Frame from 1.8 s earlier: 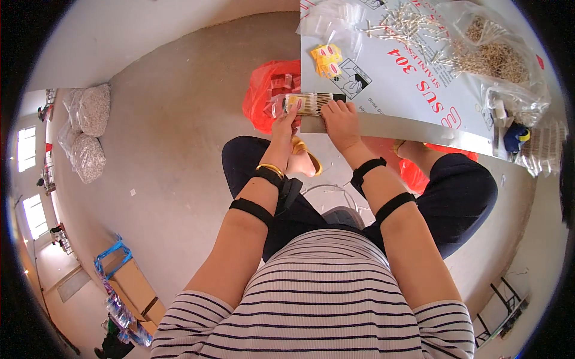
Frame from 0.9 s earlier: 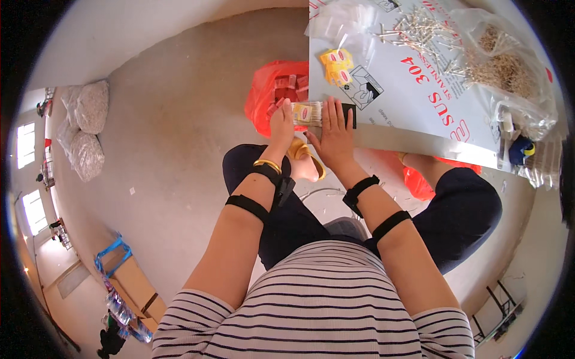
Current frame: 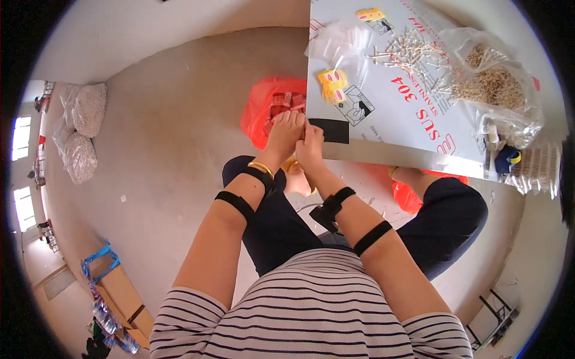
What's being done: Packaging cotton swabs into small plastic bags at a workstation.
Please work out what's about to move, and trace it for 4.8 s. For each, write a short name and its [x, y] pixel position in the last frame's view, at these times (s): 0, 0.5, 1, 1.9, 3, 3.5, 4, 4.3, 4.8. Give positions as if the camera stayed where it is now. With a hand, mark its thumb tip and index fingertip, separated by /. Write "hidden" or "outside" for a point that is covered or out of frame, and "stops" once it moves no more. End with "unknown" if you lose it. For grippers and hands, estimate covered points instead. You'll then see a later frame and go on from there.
small clear bag of cotton swabs: [302, 128] [250, 133] [352, 161] [369, 146] [361, 141] [361, 144] [359, 146] [354, 147] [352, 145]
left hand: [298, 127]/[299, 120] [259, 132]/[245, 121] [363, 168]/[340, 123] [369, 151]/[371, 141] [354, 140]/[355, 133] [353, 142]/[353, 139] [356, 142]/[352, 141] [352, 144]/[346, 143] [352, 139]/[346, 138]
right hand: [301, 139]/[307, 118] [260, 150]/[244, 132] [366, 161]/[368, 150] [384, 150]/[384, 144] [370, 143]/[370, 139] [368, 144]/[370, 142] [364, 144]/[367, 143] [360, 145]/[364, 145] [357, 143]/[362, 142]

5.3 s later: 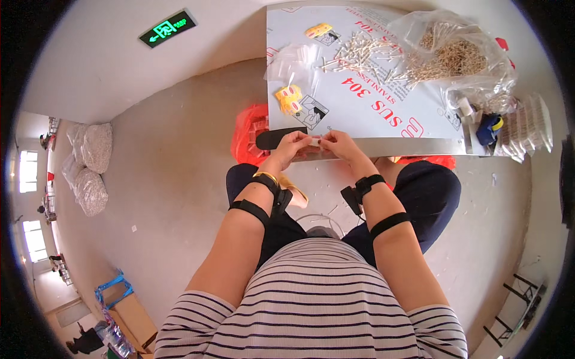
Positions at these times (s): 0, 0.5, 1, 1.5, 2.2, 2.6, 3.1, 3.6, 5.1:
small clear bag of cotton swabs: [314, 144] [322, 154] [314, 170] [303, 186] [291, 196] [292, 196] [303, 196] [304, 201] [324, 147]
left hand: [312, 138]/[311, 139] [315, 151]/[313, 145] [304, 166]/[302, 163] [280, 181]/[280, 176] [282, 210]/[234, 148] [281, 211]/[236, 150] [283, 217]/[243, 162] [279, 224]/[236, 174] [314, 186]/[302, 169]
right hand: [318, 141]/[321, 142] [332, 143]/[331, 141] [329, 162]/[331, 159] [324, 175]/[326, 171] [329, 211]/[333, 205] [331, 204]/[337, 198] [327, 201]/[332, 194] [320, 201]/[323, 192] [335, 166]/[336, 164]

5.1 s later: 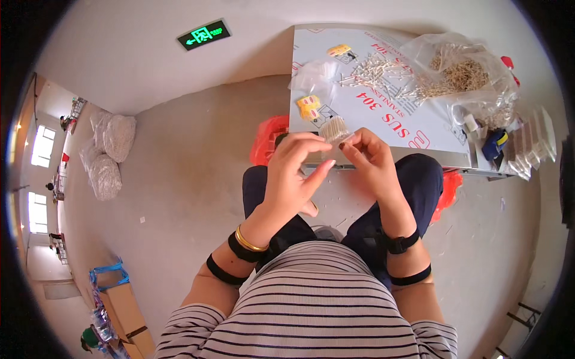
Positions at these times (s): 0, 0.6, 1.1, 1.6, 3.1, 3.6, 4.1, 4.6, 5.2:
small clear bag of cotton swabs: [334, 131] [349, 138] [338, 131] [334, 143] [331, 143] [336, 144] [337, 153] [325, 140] [302, 147]
left hand: [323, 159]/[314, 141] [335, 152]/[331, 148] [318, 145]/[323, 132] [364, 153]/[353, 138] [356, 147]/[348, 123] [364, 160]/[360, 133] [349, 154]/[351, 128] [323, 137]/[331, 101] [333, 127]/[325, 110]
right hand: [343, 147]/[344, 147] [346, 146]/[352, 151] [358, 145]/[362, 147] [348, 152]/[348, 147] [372, 189]/[388, 170] [367, 189]/[387, 165] [382, 185]/[399, 157] [384, 195]/[388, 170] [394, 160]/[405, 153]

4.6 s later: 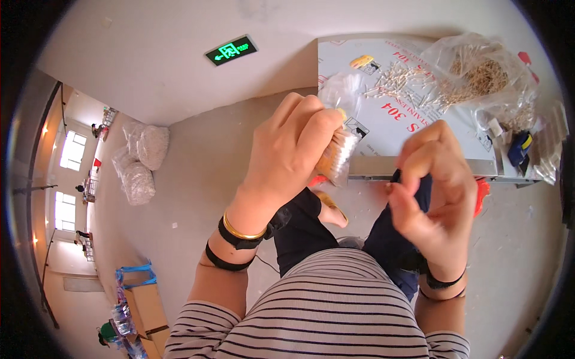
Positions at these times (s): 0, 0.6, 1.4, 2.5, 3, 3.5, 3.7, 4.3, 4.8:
small clear bag of cotton swabs: [337, 154] [315, 161] [283, 170] [317, 167] [352, 167] [364, 181] [360, 180] [321, 164] [319, 162]
left hand: [337, 151]/[339, 118] [343, 142]/[334, 128] [330, 150]/[325, 131] [352, 174]/[367, 111] [364, 202]/[319, 138] [365, 214]/[344, 184] [367, 216]/[338, 162] [326, 155]/[352, 139] [324, 160]/[350, 151]
right hand: [387, 204]/[390, 181] [398, 171]/[408, 165] [379, 177]/[395, 171] [378, 185]/[387, 139] [371, 195]/[361, 159] [373, 205]/[361, 166] [372, 204]/[361, 165] [350, 205]/[345, 182] [336, 209]/[331, 206]

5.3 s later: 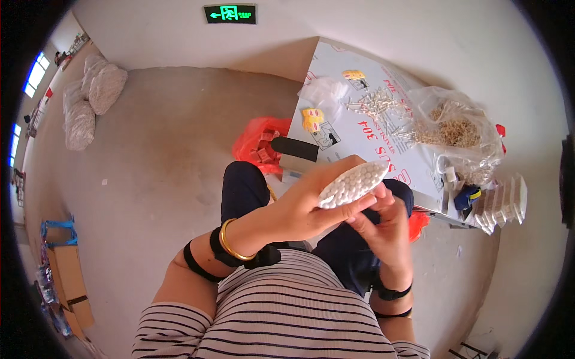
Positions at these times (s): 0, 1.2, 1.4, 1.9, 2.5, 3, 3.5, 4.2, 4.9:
small clear bag of cotton swabs: [353, 184] [358, 208] [361, 208] [358, 206] [360, 208] [364, 224] [362, 227] [353, 203] [355, 198]
left hand: [368, 203]/[379, 187] [365, 211]/[371, 190] [365, 211]/[371, 191] [359, 214]/[372, 178] [366, 217]/[382, 190] [367, 226]/[384, 196] [369, 223]/[386, 198] [370, 218]/[386, 195] [366, 207]/[377, 183]
right hand: [350, 214]/[353, 205] [362, 241]/[387, 221] [364, 249]/[390, 217] [377, 253]/[406, 237] [368, 244]/[398, 215] [363, 247]/[383, 211] [361, 250]/[382, 220] [373, 259]/[409, 216] [378, 243]/[412, 207]

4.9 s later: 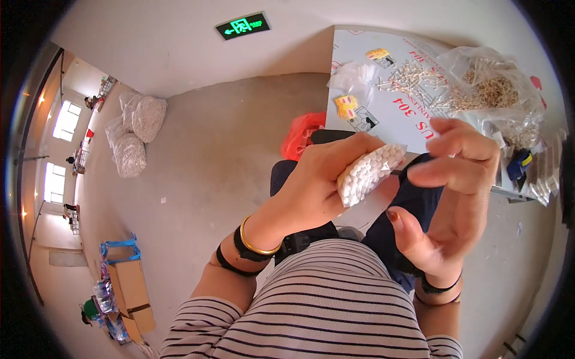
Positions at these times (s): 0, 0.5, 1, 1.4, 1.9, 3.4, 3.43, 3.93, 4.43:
small clear bag of cotton swabs: [369, 174] [363, 170] [365, 165] [333, 123] [346, 129] [379, 125] [379, 125] [393, 112] [397, 159]
left hand: [383, 182]/[390, 154] [361, 167]/[377, 144] [389, 187]/[397, 167] [342, 112]/[368, 99] [368, 136]/[383, 105] [404, 131]/[413, 99] [405, 133]/[413, 98] [400, 171]/[388, 120] [402, 192]/[388, 151]
right hand: [384, 218]/[417, 173] [403, 210]/[427, 198] [401, 190]/[404, 126] [383, 178]/[376, 164] [377, 164]/[378, 159] [412, 138]/[390, 142] [412, 138]/[390, 142] [429, 137]/[414, 138] [433, 135]/[420, 146]

